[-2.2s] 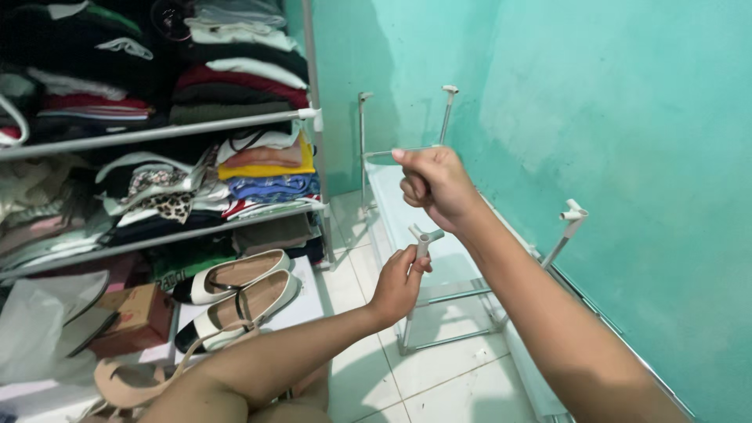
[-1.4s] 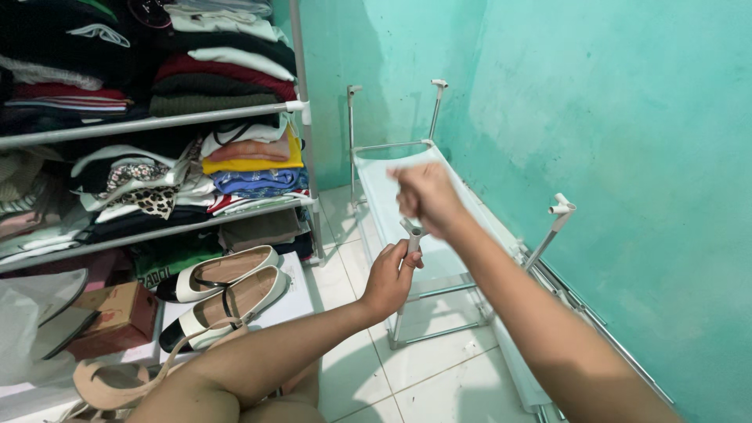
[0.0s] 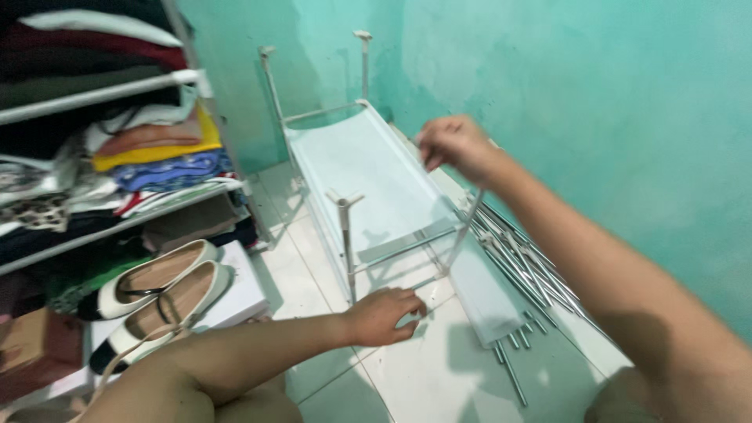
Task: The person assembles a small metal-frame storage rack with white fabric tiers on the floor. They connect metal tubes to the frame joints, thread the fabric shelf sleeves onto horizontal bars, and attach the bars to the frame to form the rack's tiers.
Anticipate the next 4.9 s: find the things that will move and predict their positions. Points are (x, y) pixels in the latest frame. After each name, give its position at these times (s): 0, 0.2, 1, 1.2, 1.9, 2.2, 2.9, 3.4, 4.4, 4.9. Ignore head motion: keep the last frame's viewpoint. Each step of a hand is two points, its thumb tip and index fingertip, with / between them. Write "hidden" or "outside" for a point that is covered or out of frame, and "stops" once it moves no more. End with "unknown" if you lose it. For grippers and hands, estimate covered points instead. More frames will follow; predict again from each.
white fabric shelf sheet: (479, 282) (479, 282) (479, 282) (479, 282) (486, 258) (489, 253) (490, 252) (492, 243) (540, 35) outside
left hand: (413, 328)/(420, 316) (440, 303)/(452, 292) (481, 273)/(481, 269) (490, 263)/(489, 260) (482, 244)/(481, 243) (482, 235)/(481, 235) (487, 231)/(486, 233) (489, 230)/(489, 232) (587, 125)/(595, 118) (502, 27)/(477, 17)
right hand: (424, 135)/(422, 145) (498, 93)/(494, 100) (529, 233)/(524, 232) (527, 266)/(525, 269) (515, 277)/(523, 270) (513, 273)/(521, 277) (505, 276)/(513, 275) (511, 258)/(515, 252) (566, 135)/(571, 133) (505, 108)/(510, 90)

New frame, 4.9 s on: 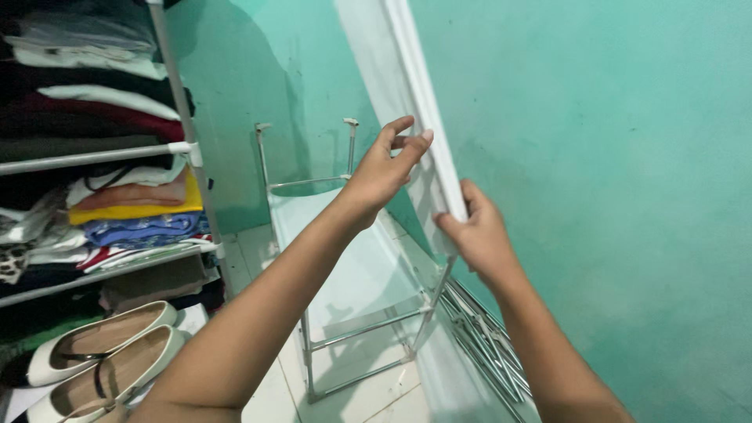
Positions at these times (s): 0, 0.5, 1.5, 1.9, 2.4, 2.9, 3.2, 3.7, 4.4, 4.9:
white fabric shelf sheet: (397, 94) (351, 126) (351, 121) (332, 116) (340, 124) (344, 92) (287, 99) (346, 166) (351, 193) (340, 179)
long metal tube: hidden hidden (368, 245) (364, 249) (377, 278) (389, 261) (484, 282) (460, 293) (437, 337) (466, 193)
left hand: (427, 136)/(410, 122) (353, 150)/(334, 135) (326, 133)/(319, 120) (300, 119)/(290, 104) (306, 121)/(299, 104) (255, 38)/(245, 17) (168, 20)/(171, 23) (295, 116)/(291, 101) (309, 146)/(307, 136) (306, 137)/(316, 138)
right hand: (437, 215)/(444, 196) (368, 266)/(380, 241) (390, 300)/(399, 311) (411, 354)/(415, 360) (387, 341)/(390, 342) (427, 349)/(425, 349) (506, 342)/(506, 338) (467, 349)/(477, 349) (437, 358)/(449, 366) (476, 268)/(482, 274)

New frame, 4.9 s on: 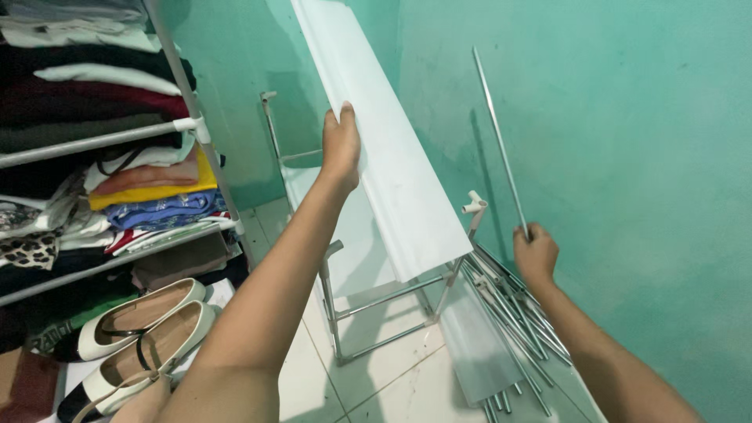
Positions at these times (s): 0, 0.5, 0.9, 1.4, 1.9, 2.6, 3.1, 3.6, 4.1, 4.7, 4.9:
white fabric shelf sheet: (382, 141) (395, 160) (428, 159) (437, 99) (393, 135) (366, 134) (375, 150) (383, 132) (398, 138) (403, 144) (401, 138)
long metal tube: (502, 147) (470, 101) (458, 114) (510, 99) (502, 101) (437, 122) (427, 158) (406, 136) (441, 84) (481, 97) (494, 77)
left hand: (346, 101)/(353, 102) (350, 98)/(370, 104) (424, 122)/(425, 113) (386, 108)/(384, 113) (322, 123)/(321, 113) (315, 145)/(310, 135) (323, 162)/(317, 150) (349, 156)/(340, 144) (331, 141)/(311, 135) (347, 159)/(353, 161) (330, 141)/(339, 143)
right hand: (515, 220)/(520, 226) (465, 152)/(447, 148) (433, 153)/(443, 153) (489, 135)/(484, 139) (465, 160)/(465, 154) (408, 170)/(417, 168) (403, 180)/(411, 180) (389, 161)/(399, 157) (419, 120)/(423, 124) (458, 121)/(463, 123) (465, 121)/(482, 118)

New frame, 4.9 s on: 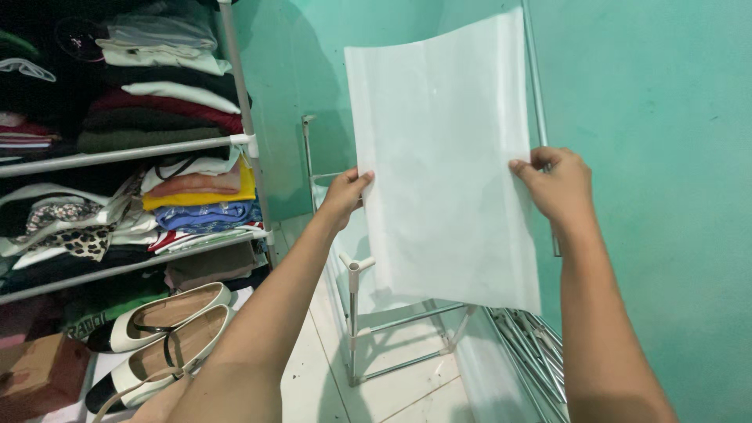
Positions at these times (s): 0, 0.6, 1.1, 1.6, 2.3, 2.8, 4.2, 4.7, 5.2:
white fabric shelf sheet: (444, 170) (439, 151) (435, 142) (435, 148) (428, 118) (403, 112) (437, 294) (430, 296) (424, 299)
long metal tube: (541, 123) (556, 115) (544, 112) (559, 112) (518, 148) (499, 128) (439, 146) (440, 153) (435, 162)
left hand: (376, 168)/(382, 171) (367, 166)/(373, 169) (368, 158)/(370, 165) (361, 160)/(367, 167) (360, 170)/(365, 174) (345, 166)/(350, 170) (493, 264)/(501, 240) (492, 273)/(510, 257) (484, 273)/(495, 258)
right hand: (510, 161)/(525, 159) (509, 155)/(513, 159) (508, 154)/(514, 158) (521, 147)/(520, 154) (483, 173)/(489, 177) (475, 176)/(479, 181) (458, 206)/(455, 202) (459, 209)/(455, 207) (452, 207)/(449, 211)

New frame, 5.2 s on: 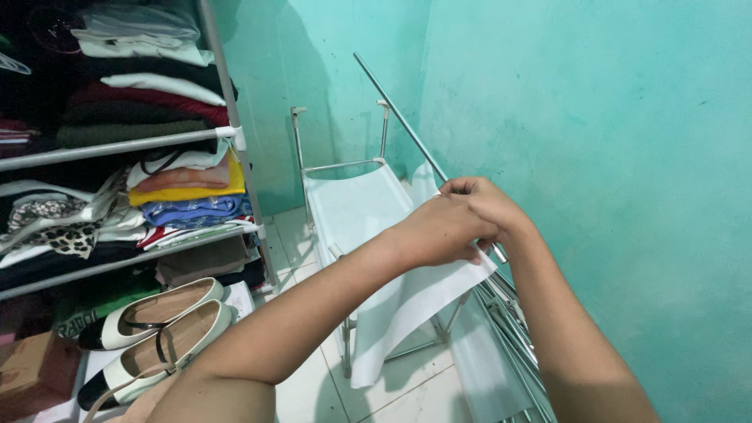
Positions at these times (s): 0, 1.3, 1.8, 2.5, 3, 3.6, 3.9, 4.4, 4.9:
white fabric shelf sheet: (417, 288) (442, 239) (441, 242) (441, 250) (445, 247) (445, 247) (429, 249) (440, 244) (448, 244)
long metal tube: (425, 153) (588, 106) (585, 105) (585, 91) (581, 96) (566, 107) (547, 119) (519, 121) (508, 130)
left hand: (475, 261)/(485, 246) (424, 163)/(428, 167) (423, 163)/(427, 168) (431, 173)/(435, 172) (436, 169)/(443, 171) (444, 170)/(449, 173) (432, 172)/(437, 172) (435, 169)/(442, 169) (437, 169)/(445, 167)
right hand: (443, 197)/(440, 201) (561, 104)/(555, 107) (554, 104)/(549, 111) (523, 108)/(526, 111) (527, 110)/(525, 109) (481, 142)/(483, 130) (591, 84)/(592, 73) (541, 95)/(539, 100) (525, 99)/(539, 103)

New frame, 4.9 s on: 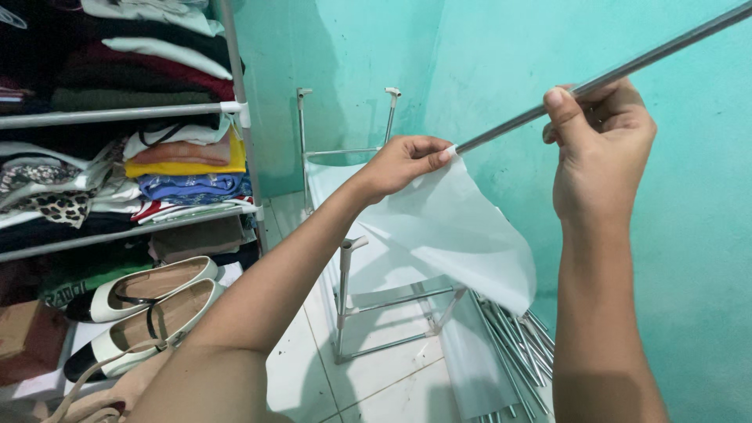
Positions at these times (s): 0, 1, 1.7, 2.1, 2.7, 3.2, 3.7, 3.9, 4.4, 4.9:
white fabric shelf sheet: (452, 233) (448, 236) (453, 227) (454, 227) (473, 247) (483, 251) (480, 254) (481, 256) stops
long metal tube: (529, 116) (531, 123) (505, 124) (508, 130) (514, 133) (523, 136) (518, 135) (516, 137) stops
left hand: (448, 155)/(455, 155) (454, 157)/(461, 157) (453, 152)/(458, 155) (460, 153)/(465, 151) (476, 149)/(481, 147) (485, 151)/(492, 147) (486, 149)/(493, 145) (487, 151)/(494, 150) (489, 146)/(496, 146) (493, 149)/(500, 144)
right hand: (551, 84)/(564, 90) (643, 65)/(654, 60) (523, 105)/(531, 103) (638, 68)/(641, 54) (583, 92)/(586, 91) (598, 86)/(597, 82) (612, 76)/(621, 89) (573, 93)/(593, 108) (548, 107)/(555, 112) (520, 129)/(527, 132)

